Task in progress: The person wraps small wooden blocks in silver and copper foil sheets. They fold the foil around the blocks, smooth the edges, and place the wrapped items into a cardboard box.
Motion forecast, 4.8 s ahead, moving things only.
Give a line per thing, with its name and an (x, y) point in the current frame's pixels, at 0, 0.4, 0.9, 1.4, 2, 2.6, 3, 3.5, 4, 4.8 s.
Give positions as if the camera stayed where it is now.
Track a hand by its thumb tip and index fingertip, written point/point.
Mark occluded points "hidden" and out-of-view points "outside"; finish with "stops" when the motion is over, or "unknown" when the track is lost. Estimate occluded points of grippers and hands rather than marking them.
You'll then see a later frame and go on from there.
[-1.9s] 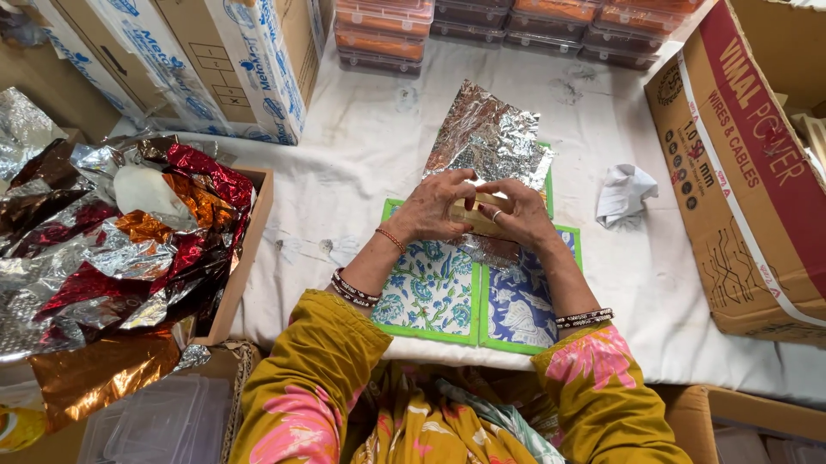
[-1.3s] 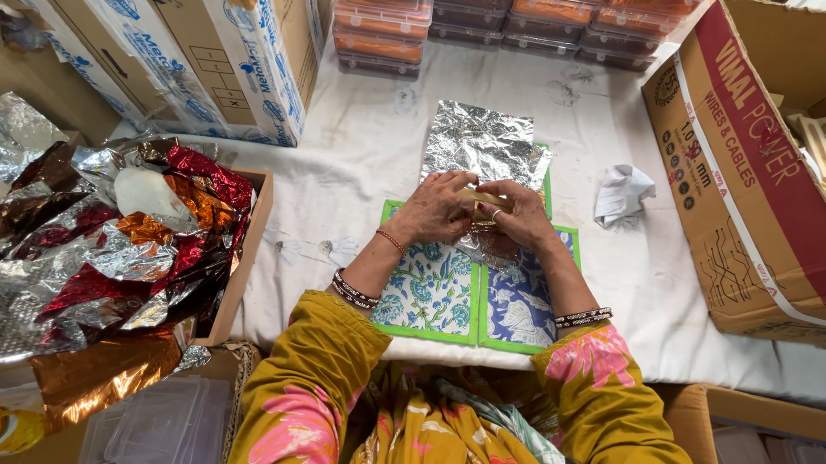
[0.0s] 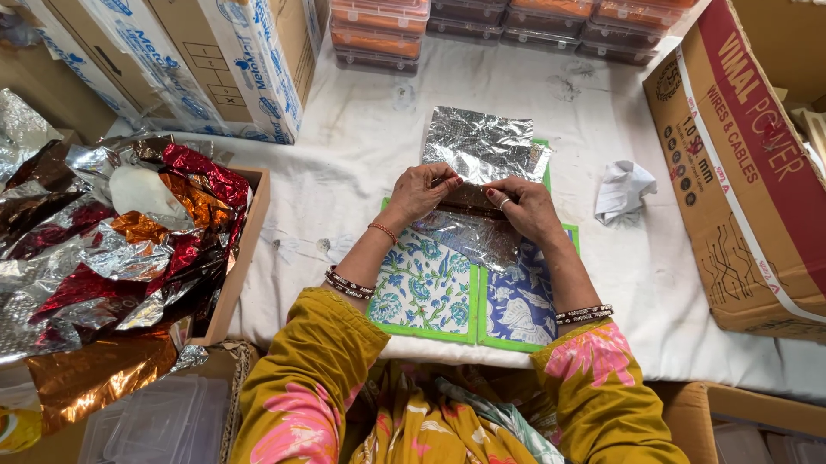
copper foil wrapper: (471, 198) (472, 198) (484, 196) (472, 191) (488, 188) (475, 185) (472, 190) (477, 188) stops
left hand: (460, 180)/(455, 184) (463, 176)/(455, 170) (454, 198)/(460, 181) (443, 186)/(457, 174) (452, 176)/(446, 163) (445, 195)/(449, 161) (448, 187)/(445, 173) (451, 174)/(449, 161) (448, 181)/(450, 169) (447, 188)/(450, 166)
right hand: (489, 196)/(485, 188) (494, 185)/(492, 184) (519, 179)/(518, 179) (500, 198)/(497, 184) (562, 154)/(541, 151) (508, 181)/(517, 156) (503, 189)/(498, 176) (514, 174)/(515, 180) (500, 193)/(504, 175) (503, 183)/(513, 165)

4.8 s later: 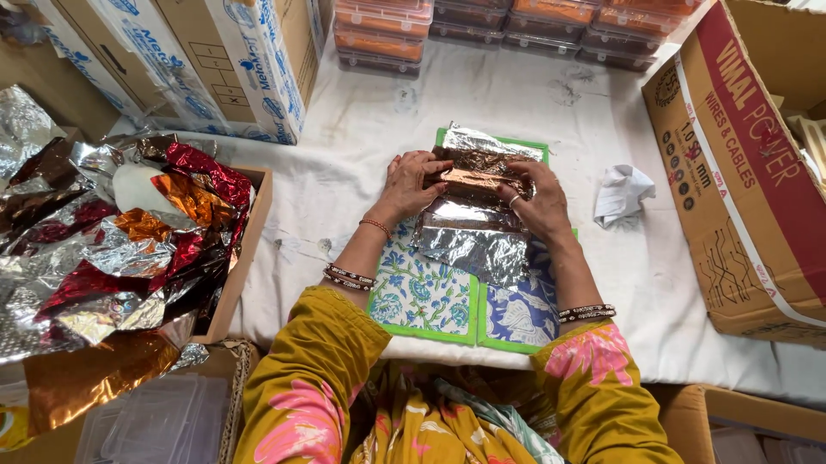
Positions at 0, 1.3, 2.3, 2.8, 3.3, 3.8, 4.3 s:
copper foil wrapper: (479, 183) (477, 178) (477, 170) (503, 148) (487, 168) (485, 175) (476, 177)
left hand: (448, 189)/(451, 166) (450, 184)/(443, 167) (453, 179)/(449, 150) (476, 184)/(476, 173) (466, 198)/(459, 155) (454, 175)/(455, 144) (449, 163)/(446, 148)
right hand: (504, 183)/(514, 166) (503, 187)/(511, 174) (501, 188)/(504, 169) (543, 161)/(533, 159) (529, 168)/(516, 172) (520, 175)/(510, 176) (519, 171)/(502, 176)

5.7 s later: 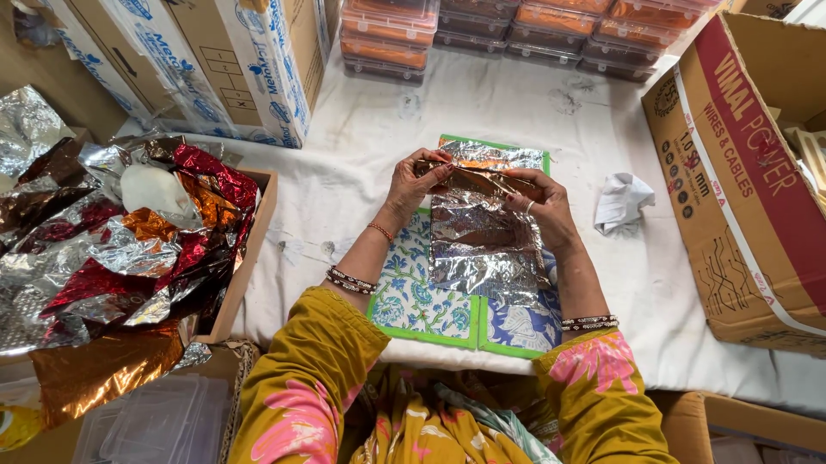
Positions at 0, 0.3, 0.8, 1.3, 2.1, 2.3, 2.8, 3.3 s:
copper foil wrapper: (478, 178) (481, 176) (466, 172) (490, 172) (550, 147) (581, 128) (643, 107) (647, 136)
left hand: (449, 168)/(448, 163) (446, 164)/(444, 160) (475, 196)/(478, 182) (439, 157)/(437, 147) (484, 235)/(486, 200) stops
right hand: (511, 195)/(511, 174) (507, 196)/(508, 173) (504, 191)/(501, 171) (523, 181)/(522, 167) (578, 163)/(583, 165) (610, 145)/(614, 152) (670, 121)/(668, 138) (675, 145)/(662, 155)

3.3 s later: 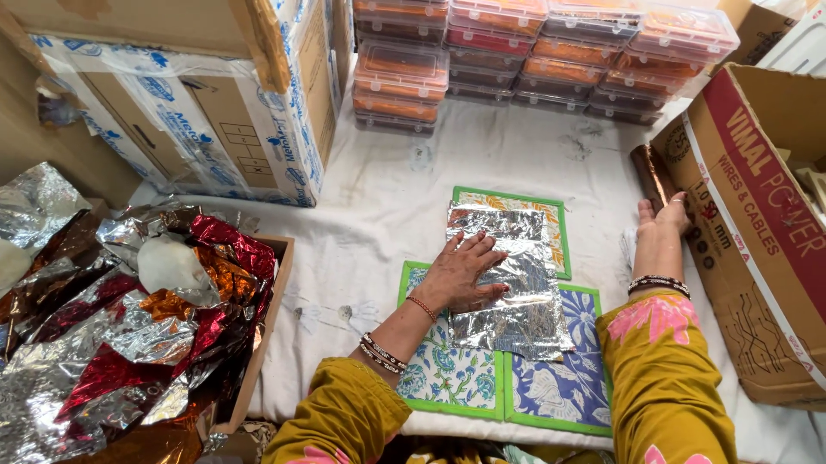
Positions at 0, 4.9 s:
copper foil wrapper: (656, 180) (672, 190)

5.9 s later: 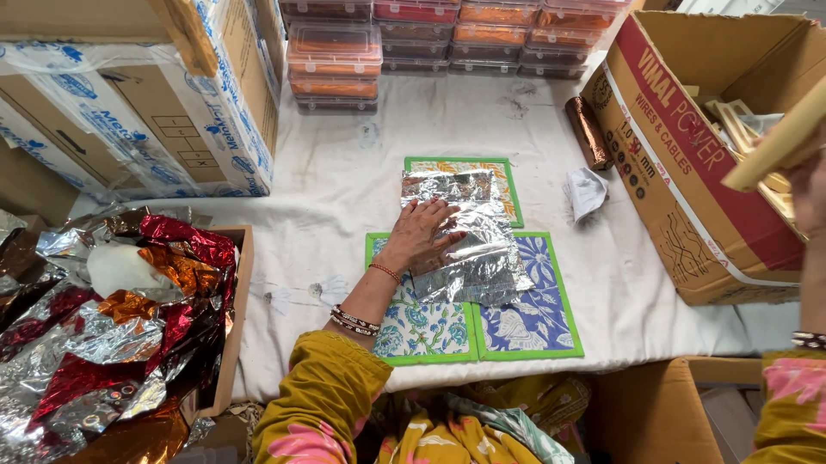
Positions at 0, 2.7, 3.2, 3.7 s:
grooved wooden block: (781, 139) (470, 231) (468, 221) (466, 218)

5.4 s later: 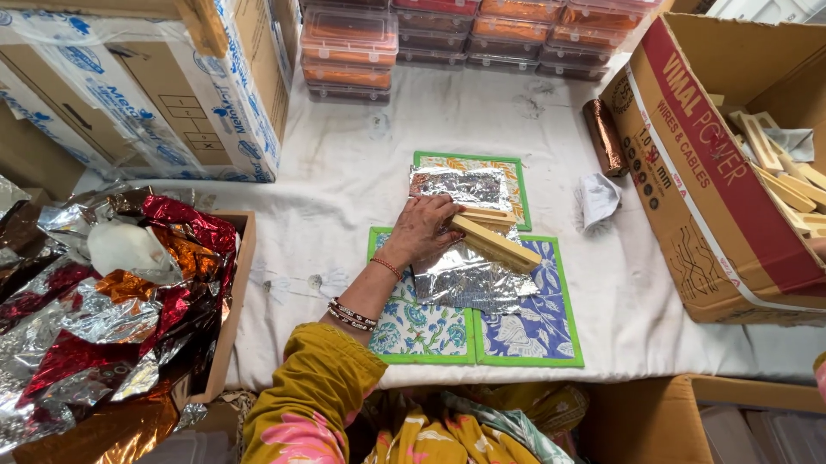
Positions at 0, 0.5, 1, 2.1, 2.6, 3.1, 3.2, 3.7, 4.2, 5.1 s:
crumpled white cloth: (599, 198) (599, 198) (599, 198) (599, 198) (599, 198) (599, 198) (599, 192) (554, 176) (503, 193) (514, 189)
grooved wooden block: (478, 215) (482, 215) (482, 215) (484, 214) (493, 230) (488, 221) (490, 220) (484, 211) stops
grooved wooden block: (496, 242) (498, 243) (499, 242) (490, 255) (490, 249) (485, 238) (485, 237) (484, 228) stops
grooved wooden block: hidden hidden (812, 122) (487, 237) (647, 217) (648, 246) stops

